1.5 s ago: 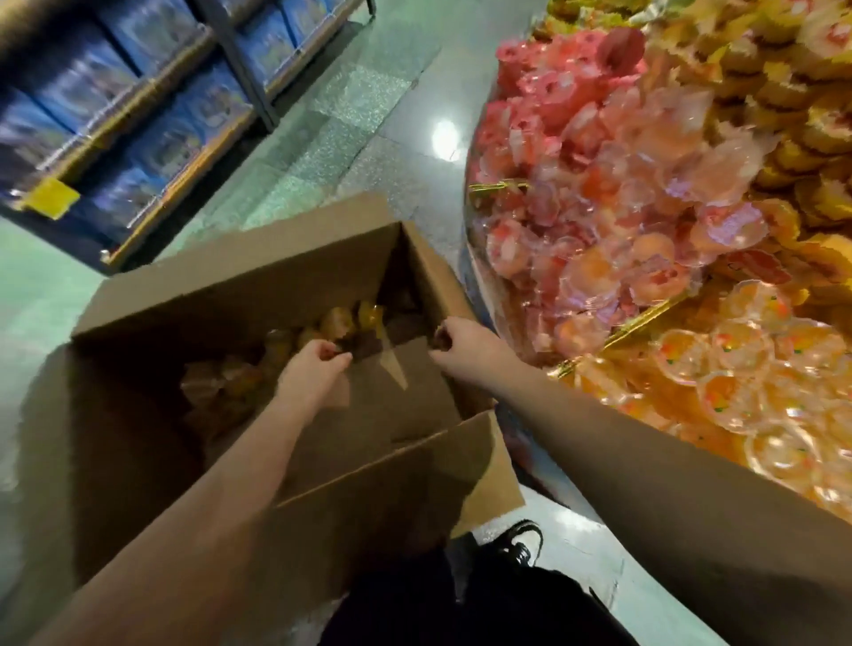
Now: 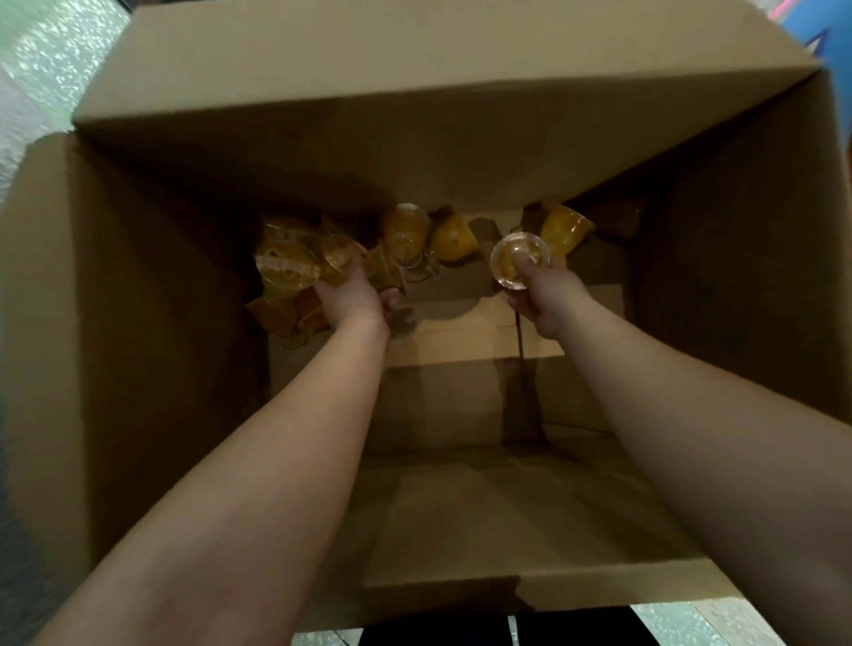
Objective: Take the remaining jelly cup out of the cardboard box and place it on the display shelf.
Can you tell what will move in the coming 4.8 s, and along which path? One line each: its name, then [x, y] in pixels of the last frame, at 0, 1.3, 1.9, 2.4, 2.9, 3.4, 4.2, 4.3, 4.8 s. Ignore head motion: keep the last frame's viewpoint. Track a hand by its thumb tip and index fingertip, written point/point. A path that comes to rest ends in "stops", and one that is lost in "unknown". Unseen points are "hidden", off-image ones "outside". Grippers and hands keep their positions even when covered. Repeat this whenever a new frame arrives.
orange jelly cup: [342, 257] outside outside outside outside outside outside stops
orange jelly cup: [519, 260] outside outside outside outside outside outside stops
left hand: [353, 268]/[319, 278] outside outside outside outside outside [788, 514]/[774, 497] [547, 448]/[535, 431] [383, 343]/[395, 359]
right hand: [518, 254]/[530, 255] outside outside outside outside outside outside outside/[807, 471] [602, 283]/[579, 317]

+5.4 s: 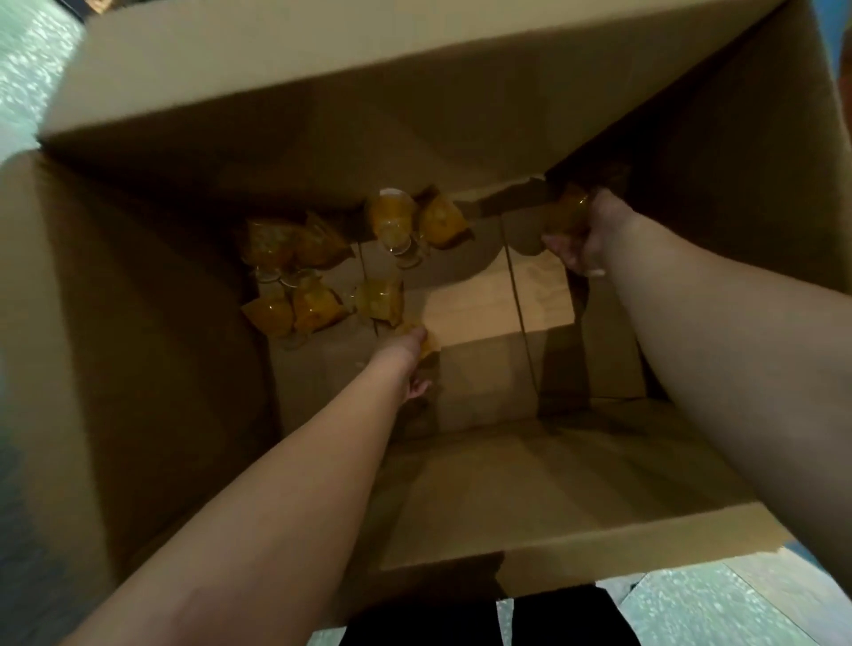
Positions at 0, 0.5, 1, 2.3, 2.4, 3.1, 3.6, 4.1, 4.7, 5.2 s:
orange jelly cup: [417, 341] [463, 339] outside outside outside outside outside outside stops
orange jelly cup: [572, 213] [588, 259] outside outside outside outside outside outside stops
left hand: [426, 331]/[419, 351] [451, 344]/[453, 350] outside outside outside outside outside outside [348, 348]/[334, 333] [380, 336]/[367, 270]
right hand: [590, 181]/[560, 224] [608, 271]/[599, 274] outside outside outside outside outside outside [507, 301]/[513, 282] [444, 234]/[421, 210]

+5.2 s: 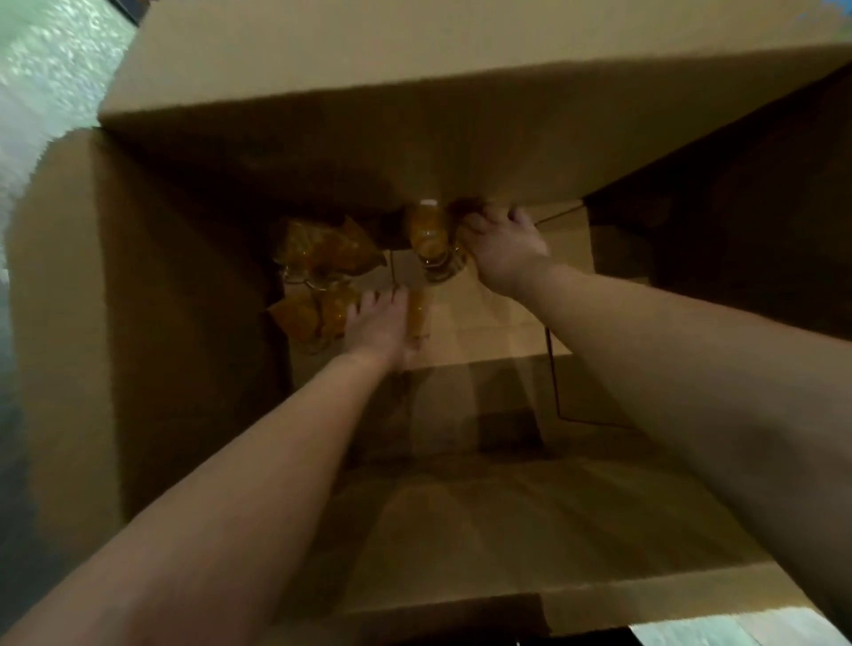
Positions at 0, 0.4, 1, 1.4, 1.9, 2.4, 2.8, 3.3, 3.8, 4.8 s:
yellow-orange jelly cup: [410, 313] [415, 316] [709, 379] hidden hidden outside outside outside stops
orange jelly cup: [469, 229] [505, 296] [753, 367] outside outside outside outside outside outside outside
left hand: [409, 348]/[400, 280] [398, 350]/[398, 291] [708, 416]/[670, 333] unknown
right hand: [484, 251]/[460, 224] [532, 316]/[514, 277] [832, 427]/outside unknown

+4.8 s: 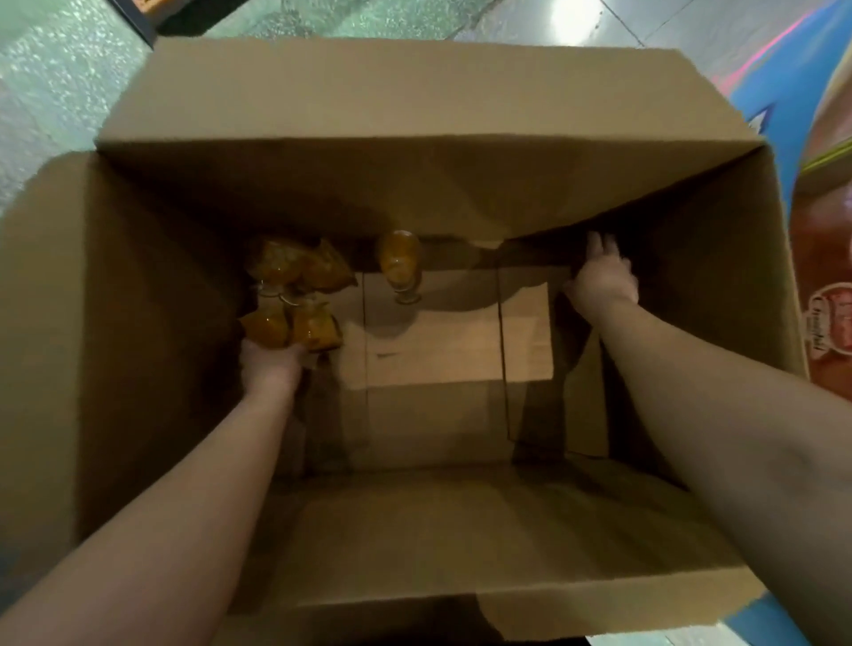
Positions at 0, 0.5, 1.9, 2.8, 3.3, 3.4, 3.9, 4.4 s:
orange jelly cup: [266, 326] [272, 323] outside outside outside outside outside outside
orange jelly cup: hidden [568, 283] outside outside outside outside outside outside
left hand: [304, 336]/[267, 331] [296, 337]/[263, 331] outside outside outside outside outside unknown
right hand: [576, 283]/[596, 232] [572, 293]/[593, 264] outside outside outside outside outside outside

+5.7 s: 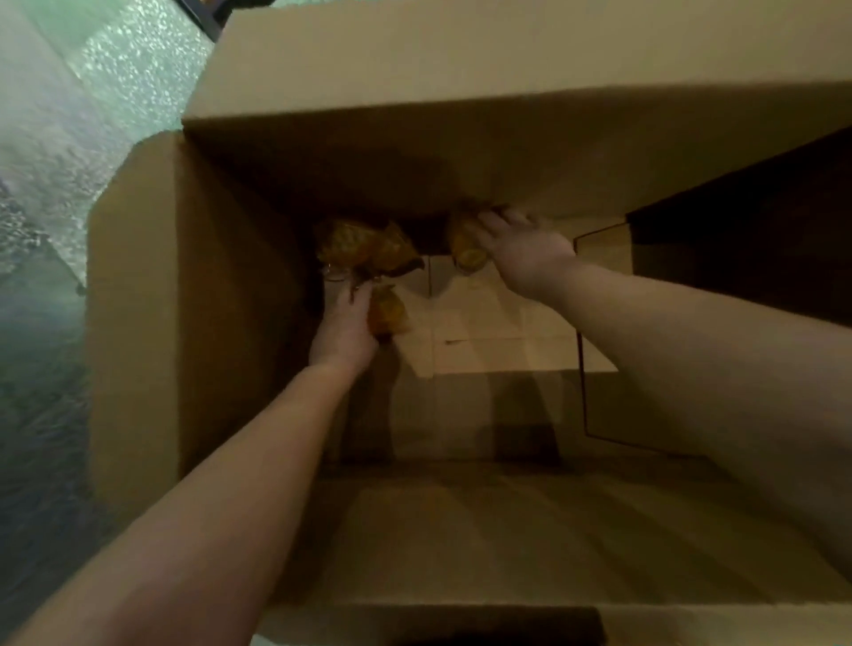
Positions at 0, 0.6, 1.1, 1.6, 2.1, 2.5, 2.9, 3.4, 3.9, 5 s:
orange jelly cup: [386, 310] [410, 325] [448, 359] outside hidden hidden outside outside outside outside
orange jelly cup: [467, 240] [496, 297] [549, 365] outside hidden hidden outside outside outside outside
left hand: [372, 325]/[371, 275] [405, 300]/[378, 300] [452, 341]/[421, 332] outside unknown
right hand: [507, 255]/[465, 218] [493, 319]/[501, 276] [544, 386]/[553, 335] outside unknown

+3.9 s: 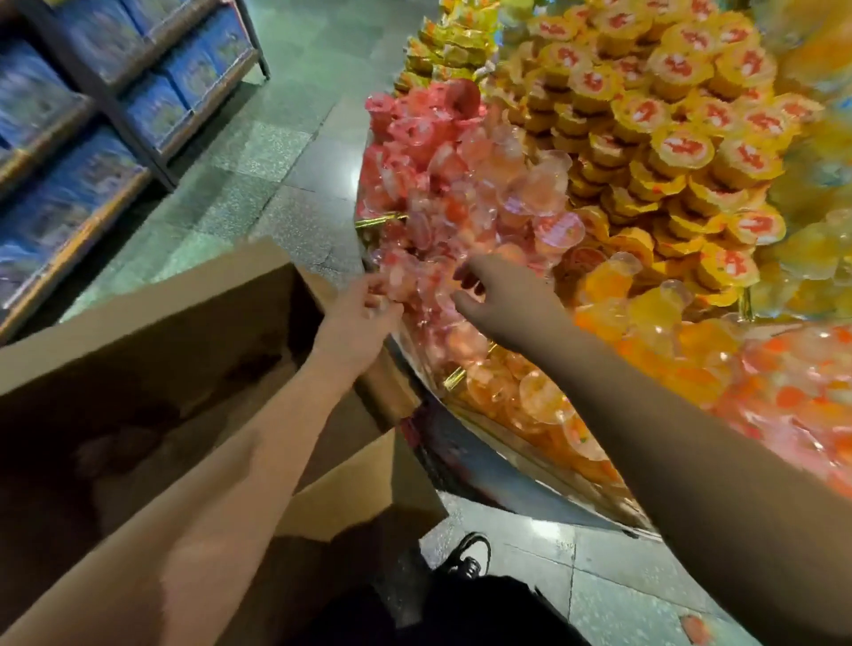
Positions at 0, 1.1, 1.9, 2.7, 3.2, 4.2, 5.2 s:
orange jelly cup: hidden [123, 445] [172, 463] [270, 401] [544, 420] [702, 432] [740, 444]
orange jelly cup: hidden [86, 456] [129, 457] [191, 426] [460, 390] [645, 418] [634, 425]
orange jelly cup: hidden hidden [97, 456] [172, 421] [428, 367] [604, 386] [619, 374]
left hand: [404, 300]/[393, 280] [112, 458]/[71, 463] [144, 461]/[121, 454] [199, 428]/[193, 421] [469, 396]/[450, 371] [640, 423]/[605, 407] [654, 397]/[624, 394]
right hand: [451, 287]/[458, 277] [137, 449]/[116, 431] [177, 466]/[164, 443] [251, 425]/[274, 377] [522, 445]/[549, 391] [675, 437]/[725, 412] [600, 415]/[660, 366]

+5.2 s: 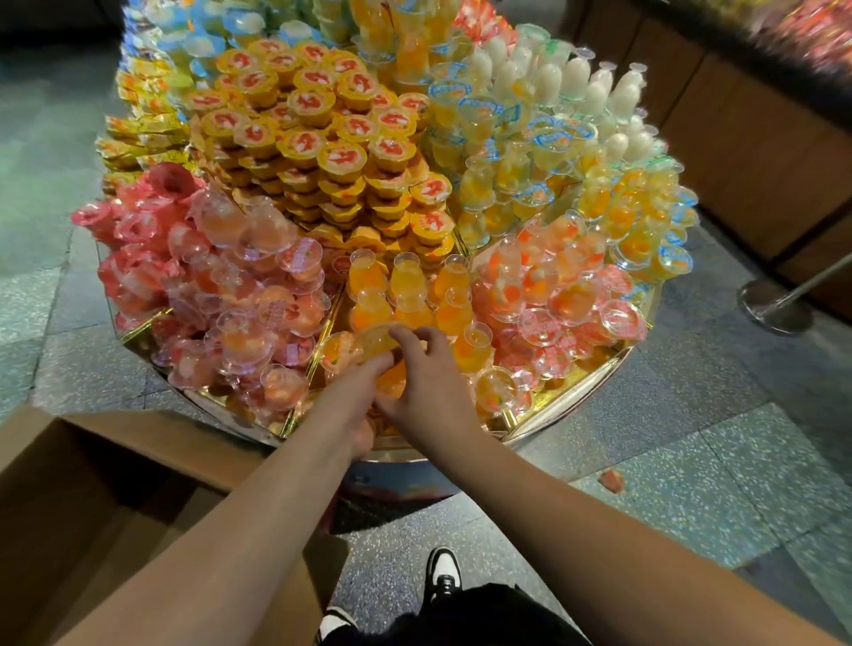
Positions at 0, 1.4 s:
orange jelly cup: [391, 377] [410, 342]
left hand: [398, 348]/[393, 356] [379, 348]/[374, 321]
right hand: [368, 385]/[391, 324] [425, 345]/[414, 316]

